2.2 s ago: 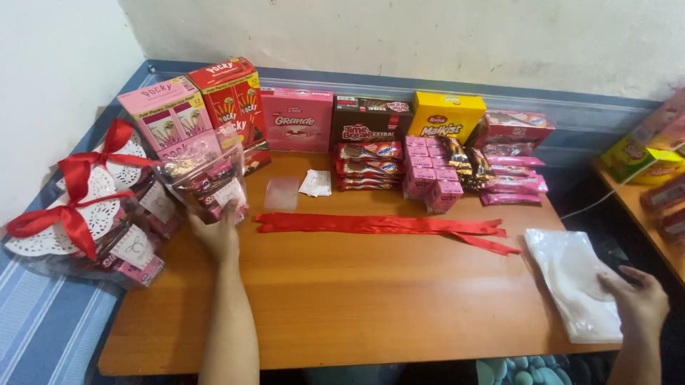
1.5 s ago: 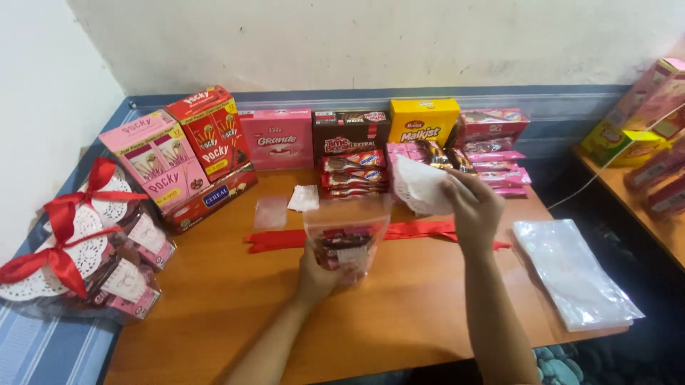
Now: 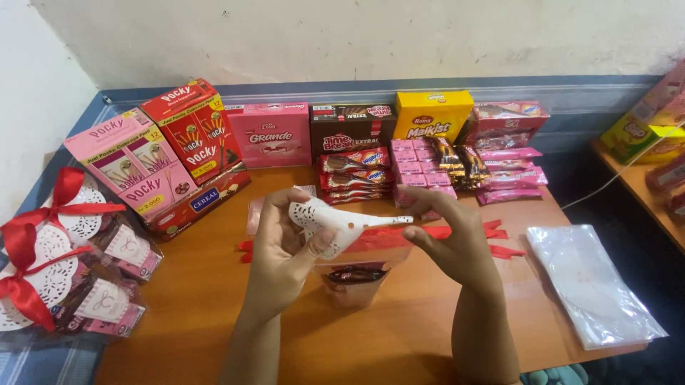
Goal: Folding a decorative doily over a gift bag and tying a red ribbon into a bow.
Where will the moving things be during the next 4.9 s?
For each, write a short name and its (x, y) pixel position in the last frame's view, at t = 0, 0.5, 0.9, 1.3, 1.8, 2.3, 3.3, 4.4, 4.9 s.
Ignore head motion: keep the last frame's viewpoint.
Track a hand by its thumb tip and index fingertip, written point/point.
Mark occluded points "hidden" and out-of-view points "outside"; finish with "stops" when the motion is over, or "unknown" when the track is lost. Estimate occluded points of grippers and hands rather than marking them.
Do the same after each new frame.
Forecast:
white paper doily: (342, 226) (350, 225) (354, 228) (359, 223) (356, 240) (359, 252) stops
left hand: (329, 232)/(305, 198) (336, 235)/(311, 209) (342, 240)/(325, 211) (334, 241)/(329, 213) (330, 233)/(329, 219) (339, 240)/(332, 234) (342, 239)/(347, 236) (339, 242)/(343, 243) (326, 249)/(327, 250)
right hand: (397, 231)/(403, 192) (403, 249)/(391, 205) (402, 229)/(398, 191) (422, 235)/(399, 194) (393, 235)/(392, 226) (394, 233)/(389, 227) (395, 236)/(390, 232) (380, 243)/(377, 239) (393, 246)/(395, 244)

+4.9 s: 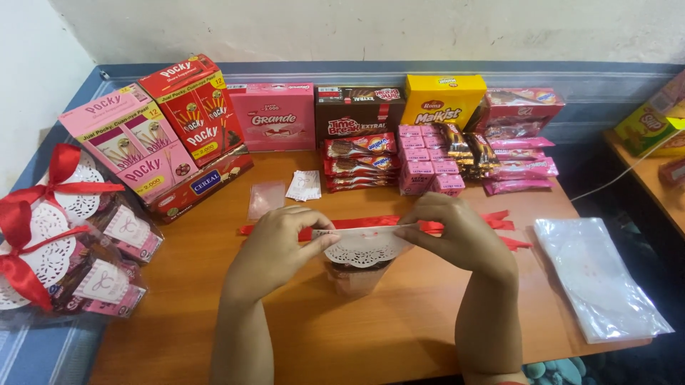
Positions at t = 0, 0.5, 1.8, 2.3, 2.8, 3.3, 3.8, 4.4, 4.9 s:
red satin ribbon: hidden hidden hidden (304, 224) (323, 202) (359, 202) (358, 194) (373, 198) (371, 197)
left hand: (332, 236)/(332, 237) (336, 236)/(335, 229) (318, 226)/(321, 229) (289, 224)/(290, 217) (310, 189)/(315, 179) (362, 194)/(358, 180) (351, 193)/(342, 178) (353, 228)/(354, 213) (359, 232)/(361, 221)
right hand: (401, 235)/(403, 232) (402, 235)/(402, 223) (348, 230)/(345, 223) (352, 229)/(348, 223) (345, 217)/(347, 212) (375, 178)/(367, 178) (352, 199)/(355, 191) (370, 198)/(370, 193) (372, 200)/(372, 196)

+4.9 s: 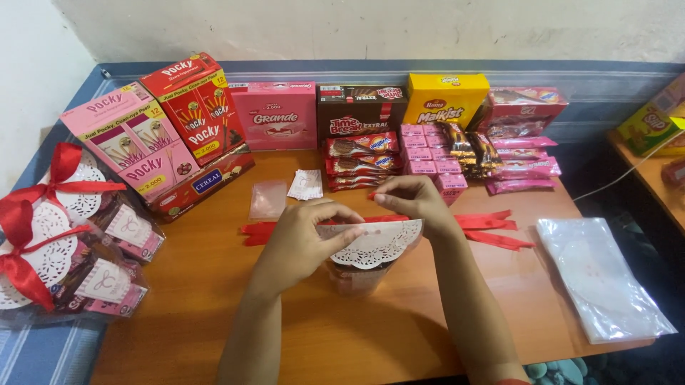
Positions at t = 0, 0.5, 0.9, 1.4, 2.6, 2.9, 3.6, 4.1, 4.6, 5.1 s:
red satin ribbon: (372, 198) (364, 217) (364, 233) (365, 237) (361, 234) (361, 233) (359, 248) (363, 259) (356, 259) (430, 206)
left hand: (361, 233)/(363, 223) (355, 229)/(361, 223) (354, 230)/(359, 226) (355, 232)/(361, 227) (361, 242)/(361, 235) (354, 239)/(359, 239) (341, 270)/(334, 275) (353, 280)/(339, 261) (355, 251)/(350, 229) (349, 252)/(345, 238)
right hand: (374, 201)/(374, 196) (365, 222)/(363, 215) (366, 233)/(364, 229) (368, 241)/(359, 236) (370, 243)/(364, 238) (392, 194)/(372, 209) (375, 234)/(370, 224) (412, 173)/(378, 180) (360, 212)/(361, 234) (463, 175)/(464, 203)

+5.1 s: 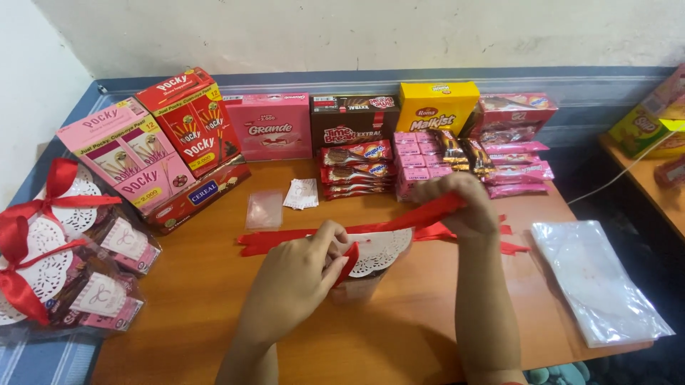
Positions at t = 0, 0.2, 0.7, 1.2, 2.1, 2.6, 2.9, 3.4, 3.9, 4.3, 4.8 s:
white paper doily: (371, 249) (373, 250) (340, 249) (369, 257) (363, 253) (375, 248) (377, 249) (376, 254) (377, 255) stops
red satin ribbon: (423, 213) (444, 204) (428, 221) (383, 237) (380, 231) (352, 271) (353, 268) (352, 272) stops
left hand: (344, 260)/(340, 246) (345, 261)/(342, 247) (421, 299)/(412, 233) (357, 251)/(361, 245) (364, 239)/(355, 224) (362, 235)/(358, 239) (362, 236)/(358, 243) (366, 235)/(361, 244) (367, 236)/(362, 243) (366, 237)/(366, 237) (366, 241)/(360, 241)
right hand: (454, 182)/(456, 209) (499, 184)/(484, 203) (462, 238)/(428, 184) (468, 203)/(458, 202) (391, 232)/(386, 231) (397, 201)/(393, 194) (372, 221)/(370, 221) (377, 241)/(375, 236) (371, 241)/(367, 243) (370, 250)/(365, 243) (372, 243)/(367, 245)

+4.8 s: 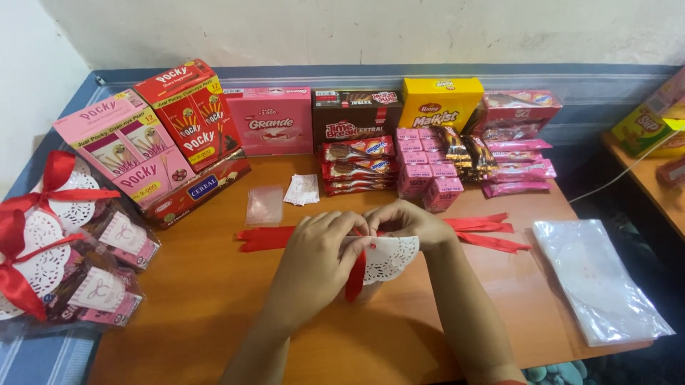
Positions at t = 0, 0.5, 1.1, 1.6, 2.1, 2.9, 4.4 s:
white paper doily: (381, 257) (386, 254) (386, 254) (384, 256) (356, 254) (362, 249) (366, 260)
red satin ribbon: (355, 274) (357, 277) (361, 275) (364, 294) (359, 279) (349, 270) (358, 305)
left hand: (369, 239)/(364, 238) (364, 241)/(372, 242) (367, 236)/(367, 244) (365, 264)/(373, 268) (360, 350)/(355, 339) (339, 308)/(323, 290) outside
right hand: (374, 240)/(369, 242) (373, 241)/(371, 242) (402, 244)/(380, 215) (391, 248)/(380, 241) (387, 250)/(376, 238) (390, 275)/(398, 268) (379, 253)/(389, 251)

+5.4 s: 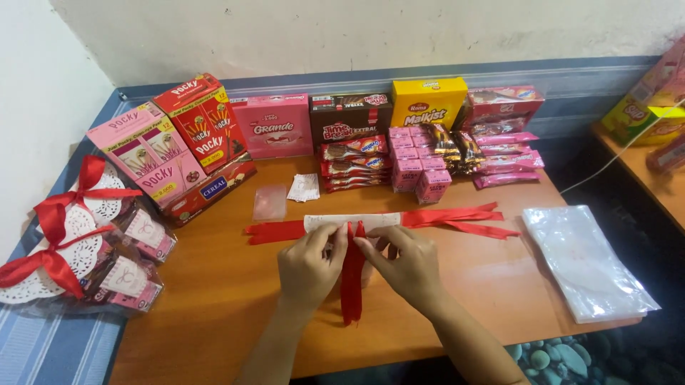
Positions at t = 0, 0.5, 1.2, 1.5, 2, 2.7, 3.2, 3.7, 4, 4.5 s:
clear gift bag of snacks: (359, 267) (359, 267) (359, 267) (359, 267) (364, 261) (334, 217) stops
red satin ribbon: (352, 269) (355, 254) (354, 248) (356, 248) (354, 252) (352, 234) (357, 229) (352, 233) (351, 227) (356, 221)
left hand: (345, 228)/(338, 231) (352, 248)/(349, 242) (358, 247)/(353, 240) (360, 242)/(354, 250) (362, 251)/(354, 261) (352, 234)/(352, 235) (350, 226)/(350, 226) (346, 228)/(345, 218) (345, 229)/(341, 227) (347, 234)/(350, 227)
right hand: (362, 239)/(371, 235) (367, 243)/(373, 241) (372, 239)/(373, 232) (380, 216)/(388, 213) (361, 273)/(364, 267) (399, 205)/(406, 212) (364, 225)/(369, 207) (361, 227)/(363, 213) (361, 241)/(360, 215) (362, 236)/(364, 211)

